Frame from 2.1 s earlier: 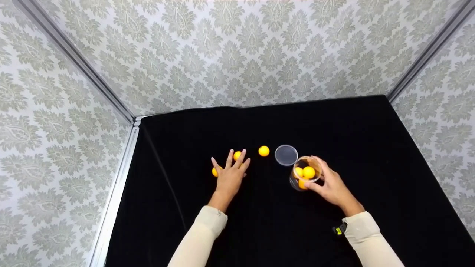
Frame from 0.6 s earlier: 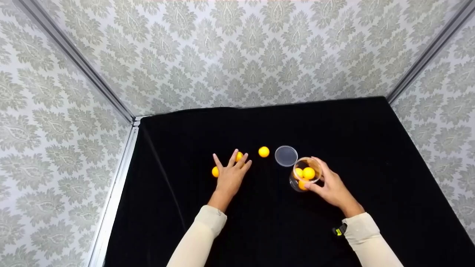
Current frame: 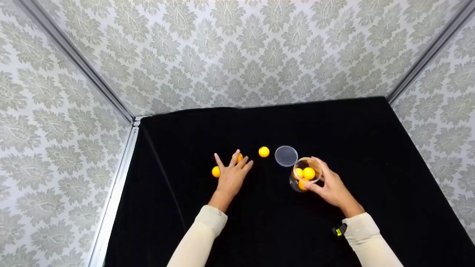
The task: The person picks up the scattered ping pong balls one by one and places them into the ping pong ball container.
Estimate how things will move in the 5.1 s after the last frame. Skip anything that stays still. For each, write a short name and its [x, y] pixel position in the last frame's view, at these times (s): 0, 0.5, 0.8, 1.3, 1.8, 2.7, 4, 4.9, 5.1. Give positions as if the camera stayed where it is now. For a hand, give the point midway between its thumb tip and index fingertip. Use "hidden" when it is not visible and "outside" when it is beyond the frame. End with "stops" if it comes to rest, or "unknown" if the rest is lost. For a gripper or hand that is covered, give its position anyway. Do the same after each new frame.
orange ping pong ball: hidden hidden hidden hidden [289, 159] hidden [298, 175] stops
left hand: [242, 164] [249, 164] [255, 163] [271, 160] [293, 159] [306, 168] [297, 156] [272, 148] [269, 147]

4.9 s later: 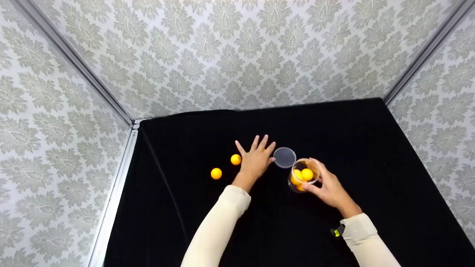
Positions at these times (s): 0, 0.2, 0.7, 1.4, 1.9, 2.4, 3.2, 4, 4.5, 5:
orange ping pong ball: [262, 153] [262, 153] [262, 153] [262, 153] [262, 153] [263, 152] [271, 154] [292, 157] [297, 160] [303, 162]

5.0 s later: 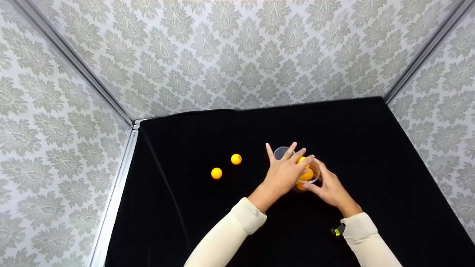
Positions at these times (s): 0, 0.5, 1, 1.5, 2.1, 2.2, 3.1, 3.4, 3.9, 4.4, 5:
orange ping pong ball: [236, 159] [236, 159] [236, 159] [236, 159] [236, 159] [236, 159] [236, 159] [236, 159] [236, 158] [238, 158] [252, 155]
left hand: [306, 162] [304, 161] [296, 157] [281, 154] [259, 153] [255, 153] [239, 155] [237, 154] [237, 155] [240, 155] [253, 153]

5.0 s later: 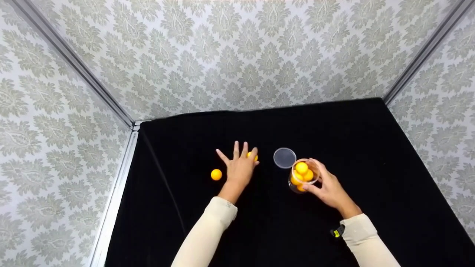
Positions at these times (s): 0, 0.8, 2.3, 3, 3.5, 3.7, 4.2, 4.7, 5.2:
orange ping pong ball: [252, 156] [272, 158] [304, 168] [304, 169] [306, 174] [308, 177] stops
left hand: [253, 154] [274, 156] [307, 168] [306, 168] [305, 169] [302, 168] [285, 162] [261, 160] [244, 164]

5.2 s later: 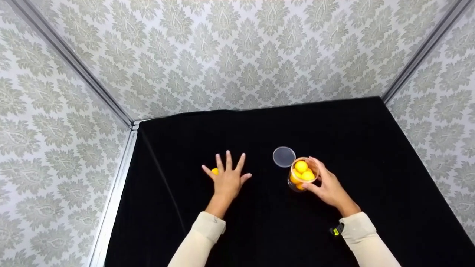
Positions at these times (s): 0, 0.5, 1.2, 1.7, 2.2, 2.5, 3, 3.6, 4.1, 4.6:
orange ping pong ball: [215, 173] [215, 173] [211, 173] [214, 172] [224, 170] [238, 167] [274, 167] [297, 165] [299, 167] [301, 168]
left hand: [243, 163] [229, 164] [215, 165] [217, 165] [228, 162] [243, 161] [278, 161] [301, 161] [304, 162] unknown

